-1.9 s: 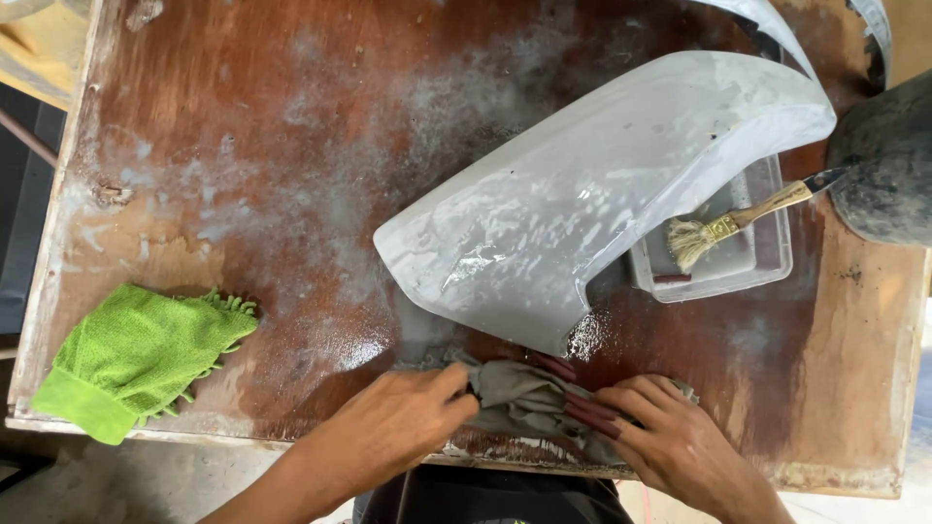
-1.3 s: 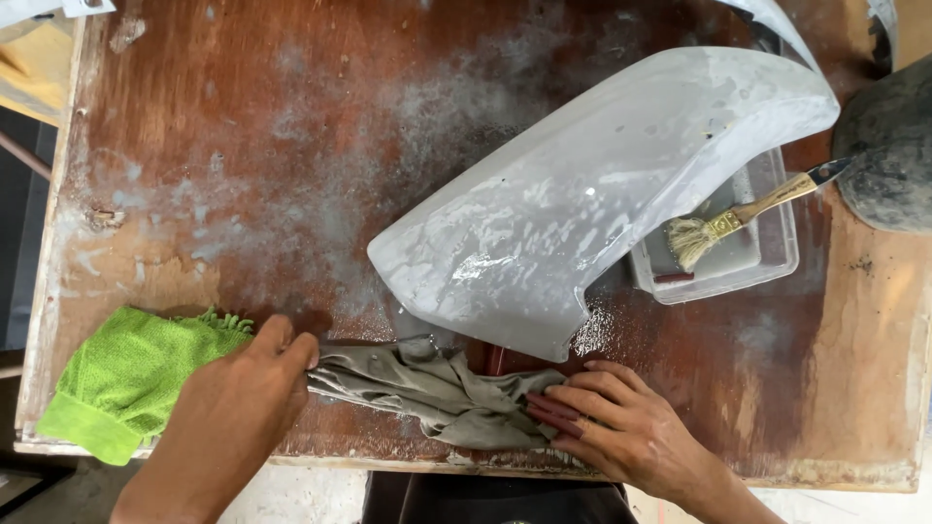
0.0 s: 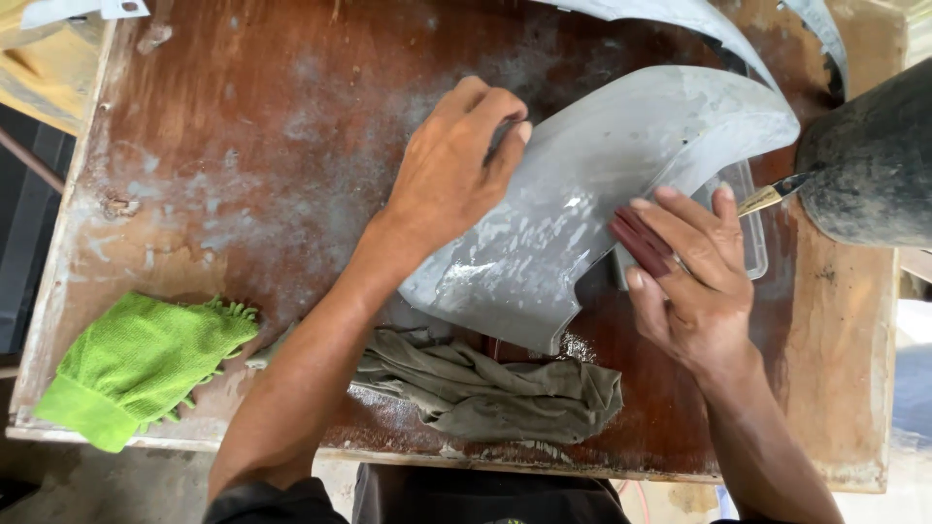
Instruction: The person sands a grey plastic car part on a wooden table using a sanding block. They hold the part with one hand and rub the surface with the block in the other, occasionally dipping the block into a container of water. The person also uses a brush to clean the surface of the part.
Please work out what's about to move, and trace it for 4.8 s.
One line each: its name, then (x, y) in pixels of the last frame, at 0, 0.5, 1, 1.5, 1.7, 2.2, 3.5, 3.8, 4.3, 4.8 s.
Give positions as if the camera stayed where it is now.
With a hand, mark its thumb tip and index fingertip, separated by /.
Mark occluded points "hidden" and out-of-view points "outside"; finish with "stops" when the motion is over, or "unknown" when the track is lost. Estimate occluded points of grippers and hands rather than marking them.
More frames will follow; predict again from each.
wide grey plastic fairing panel: (582, 208) (570, 208) (560, 213) (563, 213) (566, 215) (565, 220) (569, 219) (564, 218) stops
dark red sanding block: (641, 242) (545, 281) (545, 275) (560, 239) (637, 169) (643, 154) (652, 116) (567, 154) (564, 126) (565, 119)
left hand: (519, 129)/(515, 123) (506, 138)/(488, 171) (496, 142)/(481, 174) (494, 145)/(478, 173) (494, 145)/(480, 176) (494, 150)/(480, 173) (488, 149)/(475, 172) (484, 140)/(470, 178) (470, 138)/(463, 185) (469, 142)/(483, 123)
right hand: (628, 256)/(621, 237) (538, 299)/(533, 266) (541, 288)/(533, 266) (551, 246)/(559, 273) (622, 186)/(610, 205) (627, 177)/(606, 194) (647, 144)/(642, 192) (562, 168)/(563, 203) (560, 142)/(556, 147) (561, 139)/(558, 146)

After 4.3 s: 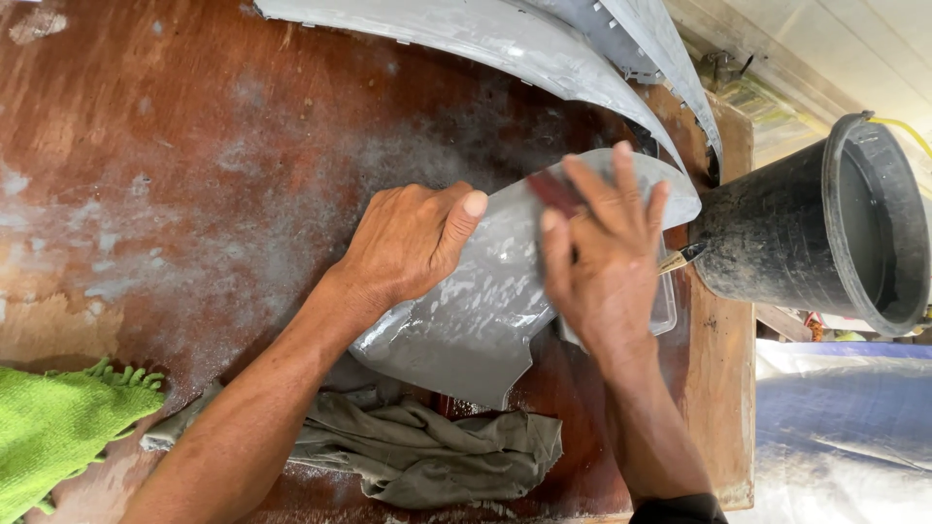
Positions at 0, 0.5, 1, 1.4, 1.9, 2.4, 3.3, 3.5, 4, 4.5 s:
wide grey plastic fairing panel: (524, 268) (519, 272) (516, 273) (520, 276) (525, 274) (535, 269) (557, 258) (564, 258) (560, 256) (559, 253)
dark red sanding block: (553, 194) (552, 187) (561, 170) (493, 184) (482, 193) (643, 162) (613, 191) (520, 244) (565, 277) (553, 296)
left hand: (476, 197)/(448, 237) (479, 202)/(471, 179) (479, 203)/(469, 164) (476, 204)/(472, 160) (482, 219)/(471, 155) (481, 211)/(475, 184) (484, 206)/(508, 187) (486, 204)/(510, 190) (488, 206)/(506, 186) (484, 198)/(493, 190)
right hand: (552, 208)/(542, 210) (549, 205)/(541, 208) (560, 191)/(555, 207) (500, 179)/(519, 202) (496, 201)/(502, 210) (638, 183)/(625, 217) (606, 212)/(597, 213) (512, 267)/(510, 239) (556, 295)/(548, 271) (545, 316)/(539, 289)

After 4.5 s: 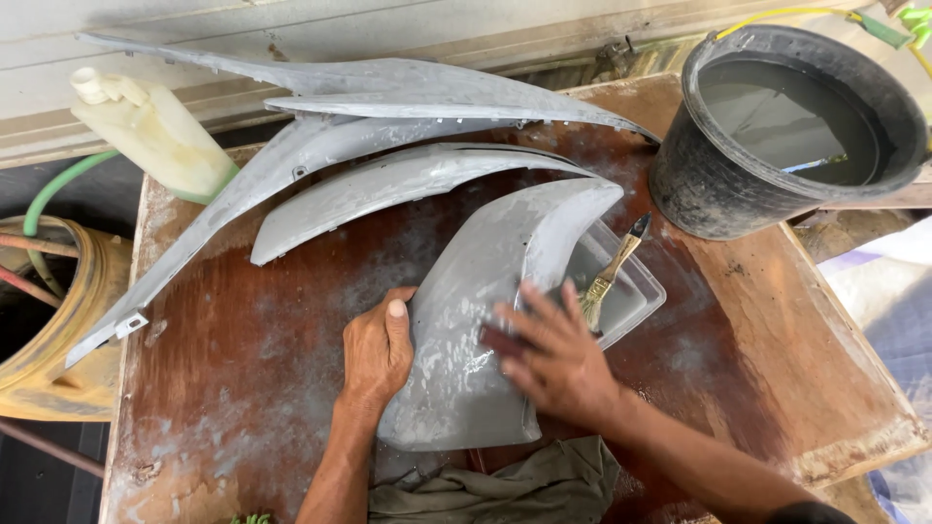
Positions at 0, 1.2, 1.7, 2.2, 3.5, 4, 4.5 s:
wide grey plastic fairing panel: (488, 306) (468, 327) (448, 342) (452, 340) (463, 335) (466, 333) (471, 332)
dark red sanding block: (502, 341) (467, 250) (460, 256) hidden (457, 254) (453, 263) (430, 300)
left hand: (390, 306)/(417, 290) (378, 303)/(414, 294) (368, 312)/(388, 272) (376, 314)/(380, 266) (384, 311)/(420, 302) (388, 308)/(406, 322) (373, 315)/(396, 351)
right hand: (500, 361)/(491, 340) (465, 265)/(484, 275) (458, 272)/(468, 274) (423, 268)/(451, 275) (458, 276)/(479, 289) (452, 281)/(475, 293) (426, 316)/(437, 313)

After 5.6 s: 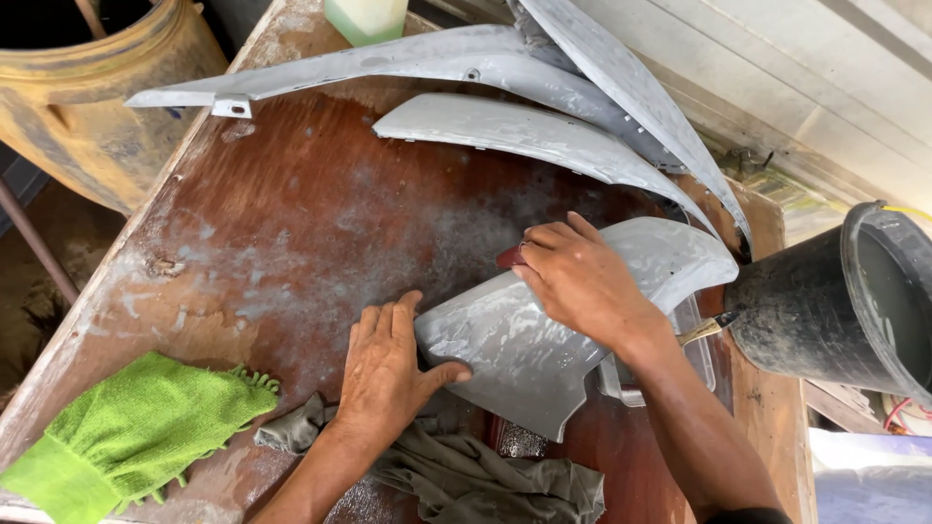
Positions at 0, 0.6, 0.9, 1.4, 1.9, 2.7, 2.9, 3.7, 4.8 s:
dark red sanding block: (513, 258) (451, 292) (447, 291) (475, 276) (487, 264) (633, 208) (531, 258) (544, 257) (582, 244)
right hand: (523, 270)/(528, 264) (475, 295)/(464, 296) (473, 296)/(463, 299) (504, 280)/(494, 286) (509, 276)/(514, 280) (639, 216)/(645, 218) (540, 273)/(546, 275) (540, 281)/(547, 311) (578, 260)/(585, 268)

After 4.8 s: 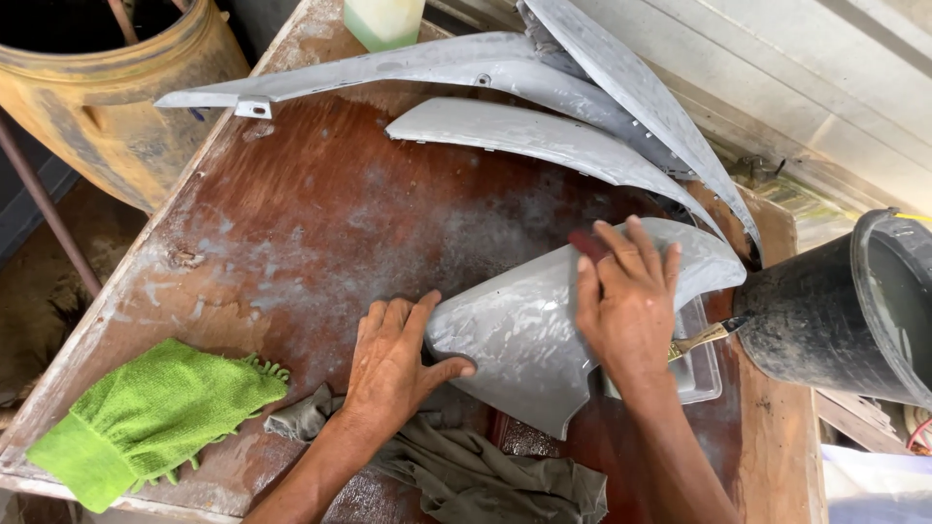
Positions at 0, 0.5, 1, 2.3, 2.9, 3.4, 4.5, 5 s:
wide grey plastic fairing panel: (574, 317) (574, 308) (578, 306) (603, 316) (587, 316) (580, 320) stops
dark red sanding block: (588, 246) (652, 203) (495, 260) (659, 260) (593, 259) (566, 269) (599, 229) (550, 251)
left hand: (470, 378)/(436, 294) (467, 370)/(434, 300) (470, 370)/(429, 302) (554, 283)/(567, 262) (501, 299)/(496, 281) (471, 272)/(476, 303) (480, 295)/(467, 309) (479, 294)/(466, 306)
right hand: (584, 262)/(592, 270) (658, 207)/(663, 220) (497, 272)/(503, 281) (651, 268)/(646, 269) (583, 279)/(588, 303) (558, 286)/(559, 301) (595, 233)/(608, 255) (552, 256)/(568, 275)

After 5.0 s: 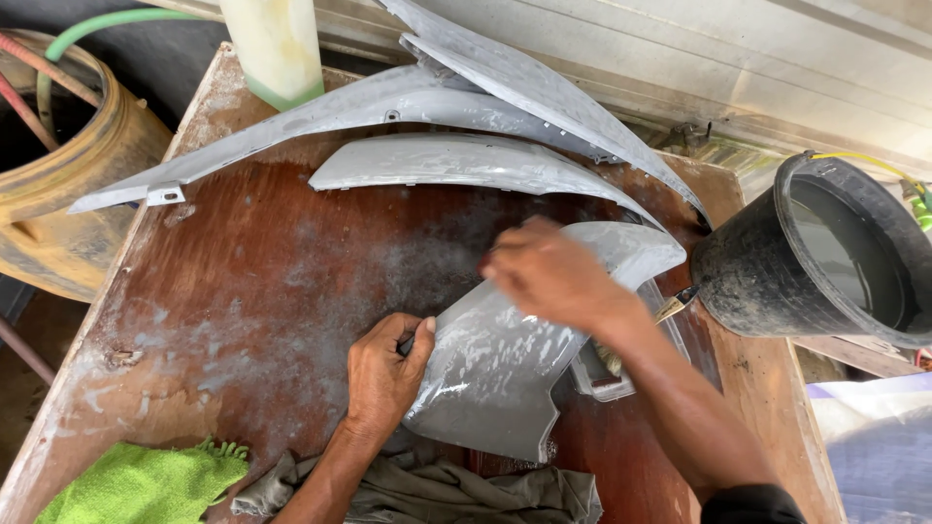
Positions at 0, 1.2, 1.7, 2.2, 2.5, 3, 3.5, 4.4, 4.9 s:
wide grey plastic fairing panel: (527, 329) (561, 308) (548, 304) (543, 306) (541, 308) (540, 311) stops
dark red sanding block: (488, 266) (532, 345) (537, 385) (536, 376) (600, 287) (595, 292) (585, 298) (596, 277) (619, 258)
left hand: (428, 325)/(420, 339) (513, 278)/(510, 255) (513, 269)/(502, 262) (513, 270)/(501, 261) (514, 270)/(503, 262) (512, 271)/(500, 262) (513, 274)/(499, 263) (496, 260)/(504, 272) (501, 266)/(505, 266)
right hand: (490, 272)/(513, 285) (530, 369)/(529, 333) (540, 402)/(522, 383) (533, 394)/(518, 369) (596, 301)/(587, 281) (585, 308)/(575, 280) (574, 316)/(567, 285) (587, 291)/(581, 282) (618, 272)/(608, 291)

